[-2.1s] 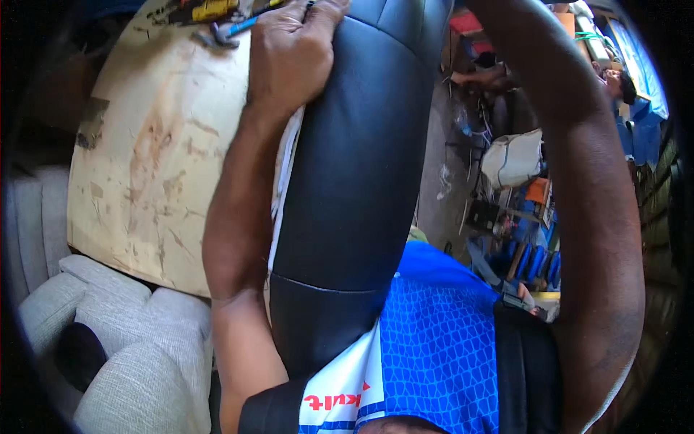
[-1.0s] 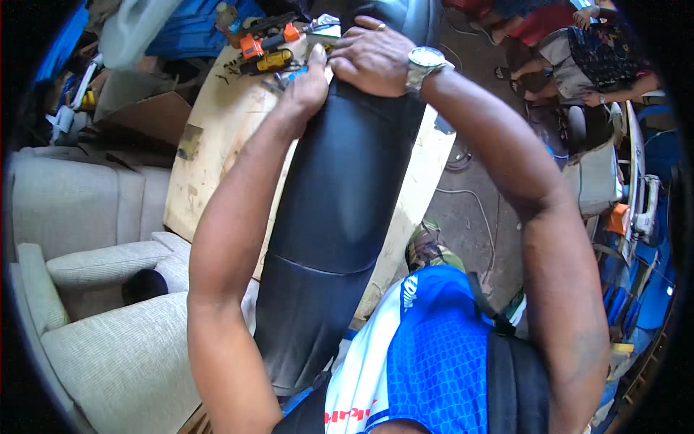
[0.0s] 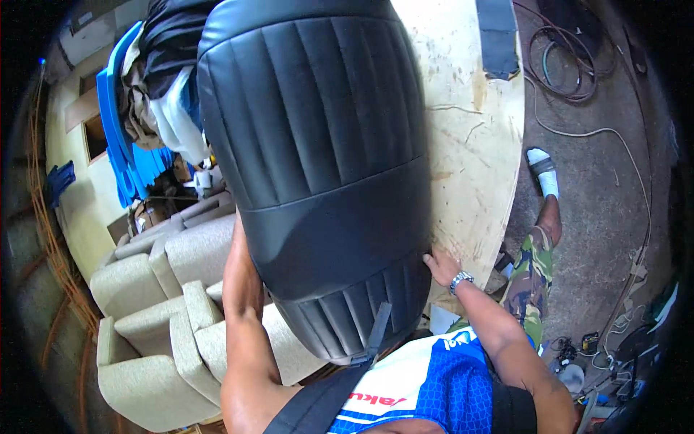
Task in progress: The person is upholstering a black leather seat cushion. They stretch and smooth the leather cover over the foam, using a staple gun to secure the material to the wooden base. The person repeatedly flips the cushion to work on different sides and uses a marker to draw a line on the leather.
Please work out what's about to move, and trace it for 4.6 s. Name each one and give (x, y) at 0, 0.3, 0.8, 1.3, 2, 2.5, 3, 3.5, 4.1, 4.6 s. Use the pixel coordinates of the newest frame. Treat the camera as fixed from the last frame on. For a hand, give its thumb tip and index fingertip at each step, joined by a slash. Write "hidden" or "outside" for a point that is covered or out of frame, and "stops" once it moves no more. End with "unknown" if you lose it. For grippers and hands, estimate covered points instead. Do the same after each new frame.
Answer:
black leather seat cushion: (331, 201) (325, 194) (338, 194) (352, 178) (328, 230) (335, 210) (349, 223) (345, 224) (339, 239) (341, 227)
left hand: (231, 226)/(241, 220) (227, 247)/(236, 240) (242, 194)/(249, 191) (277, 148)/(284, 142) (236, 184)/(238, 190) (262, 294)/(257, 302) (579, 320)/(584, 309) (472, 221)/(410, 227) (278, 232)/(265, 241) (283, 182)/(293, 184)
right hand: (425, 256)/(432, 244) (421, 260)/(429, 245) (424, 258)/(431, 244) (451, 80)/(435, 59) (268, 203)/(279, 167) (256, 191)/(259, 161) (267, 204)/(265, 178) (266, 196)/(262, 163) (273, 200)/(271, 178) (277, 230)/(250, 226)

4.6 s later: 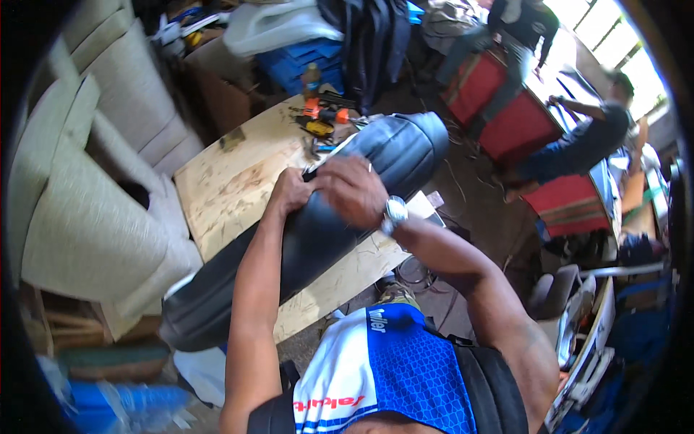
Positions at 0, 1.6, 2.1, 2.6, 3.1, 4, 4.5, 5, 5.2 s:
black leather seat cushion: (314, 230) (340, 229) (320, 243) (338, 240) (351, 226) (340, 254) (354, 253) (353, 255) (361, 241)
left hand: (325, 181)/(315, 183) (344, 200)/(329, 203) (335, 206)/(341, 193) (326, 201)/(345, 190) (310, 207)/(323, 194) (358, 204)/(362, 210) (371, 212)/(361, 227) (364, 218)/(360, 215) (358, 213)/(354, 219)
right hand: (326, 205)/(319, 184) (412, 237)/(414, 231) (343, 256)/(344, 250) (315, 295)/(340, 269) (380, 226)/(372, 206) (342, 280)/(362, 256) (320, 277)/(323, 251) (318, 295)/(327, 267) (345, 313)/(344, 297)

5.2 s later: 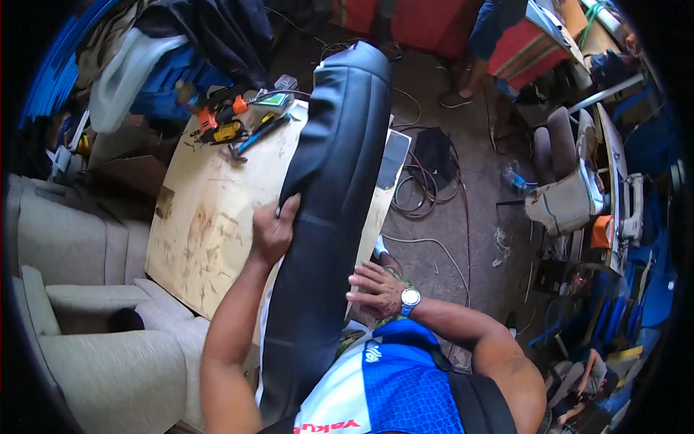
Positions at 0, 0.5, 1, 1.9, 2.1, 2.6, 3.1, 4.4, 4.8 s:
black leather seat cushion: (325, 222) (340, 218) (328, 234) (329, 265) (331, 252) (325, 266) (325, 275) (302, 262) (324, 214)
orange pneumatic staple gun: (220, 111) (220, 111) (220, 111) (234, 110) (242, 77) outside (333, 172) (448, 141) (453, 209)
left hand: (299, 199)/(301, 206) (343, 236)/(337, 242) (370, 238)/(351, 251) (373, 232)/(361, 244) (366, 228)/(358, 237) (349, 201)/(350, 206) (347, 191)/(358, 197) (269, 181)/(277, 191) (367, 255)/(350, 211)
right hand: (362, 299)/(348, 288) outside (231, 74)/(225, 73) (251, 99)/(238, 96) (260, 68)/(252, 63) unknown

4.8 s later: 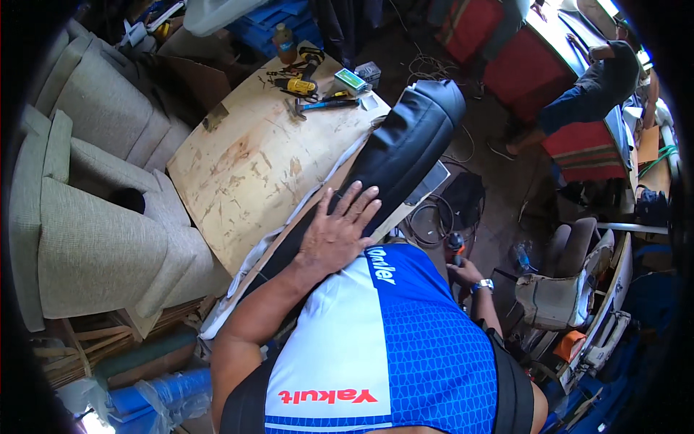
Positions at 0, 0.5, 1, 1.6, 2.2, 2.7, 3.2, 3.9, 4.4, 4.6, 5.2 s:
black leather seat cushion: (352, 195) (313, 160) (320, 156) (310, 155) (345, 152) (376, 143) (378, 141) (374, 154) (363, 154) (365, 157) (321, 133)
orange pneumatic staple gun: (457, 247) (424, 200) (385, 194) (403, 188) stops
left hand: (370, 243)/(376, 203) (275, 143)/(256, 138) (275, 158)/(257, 153) (267, 135)/(260, 141) (301, 148)/(294, 166) (395, 69)/(403, 69) (395, 83)/(400, 83) (407, 71)/(413, 76) (400, 72)/(403, 79) (400, 76)/(402, 83) (311, 42)/(310, 48)
right hand: (448, 266)/(452, 264) (425, 220)/(419, 203) (391, 204)/(384, 198) (314, 188)/(304, 165) (425, 88)/(418, 72) (434, 65)/(419, 66) (393, 63)/(393, 66) (411, 44)/(409, 49) (404, 42)/(401, 50) (406, 45)/(404, 55) (342, 108)/(373, 90)

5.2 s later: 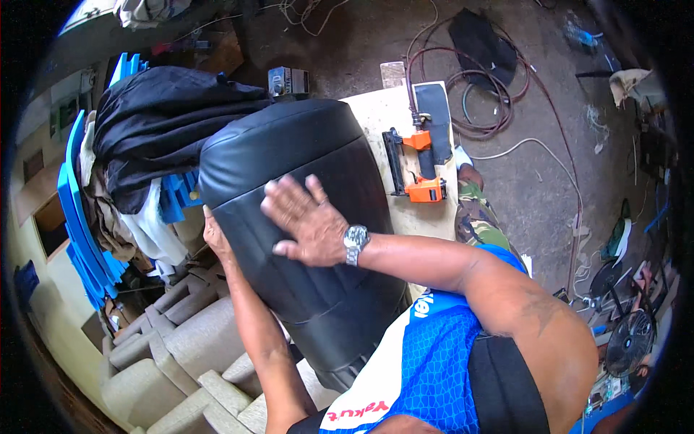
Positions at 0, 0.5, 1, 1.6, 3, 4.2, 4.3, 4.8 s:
black leather seat cushion: (309, 233) (304, 234) (306, 234) (295, 218) (309, 177) (358, 203) (409, 200) (361, 328)
left hand: (208, 213)/(216, 203) (209, 217)/(212, 209) (209, 212)/(214, 210) (231, 221)/(245, 212) (252, 249)/(297, 223) (274, 204)/(284, 191) (264, 233)/(269, 209) (382, 403)/(388, 404)
right hand: (280, 249)/(268, 199) (335, 145)/(358, 137) (351, 132)/(363, 130) (258, 106)/(262, 119) (281, 94)/(305, 102) (307, 78)/(327, 83) (326, 63)/(340, 71) (273, 91)/(270, 68)

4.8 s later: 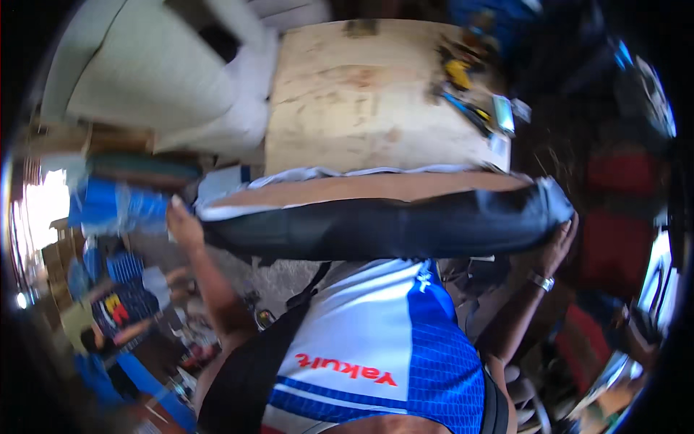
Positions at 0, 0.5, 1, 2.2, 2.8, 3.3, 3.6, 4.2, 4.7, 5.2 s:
black leather seat cushion: (374, 217) (317, 214) (312, 221) (316, 221) (338, 211) (288, 211) (278, 209) (316, 238) (289, 250) (300, 228)
left hand: (176, 201)/(169, 201) (186, 209)/(199, 199) (182, 199)/(185, 188) (322, 208)/(317, 182) (310, 194)/(300, 178) (244, 193)/(250, 171) (235, 188)/(237, 178) (239, 225)/(252, 218) (261, 168)/(271, 199) (334, 196)/(349, 197)
right hand: (568, 222)/(573, 212) (581, 186)/(583, 179) (308, 185)/(322, 153) (317, 188)/(321, 182) (326, 231)/(323, 222) (334, 219)/(346, 195) (329, 214)/(343, 192) (306, 254)/(346, 263) (236, 224)/(272, 252) (236, 206)/(268, 230)

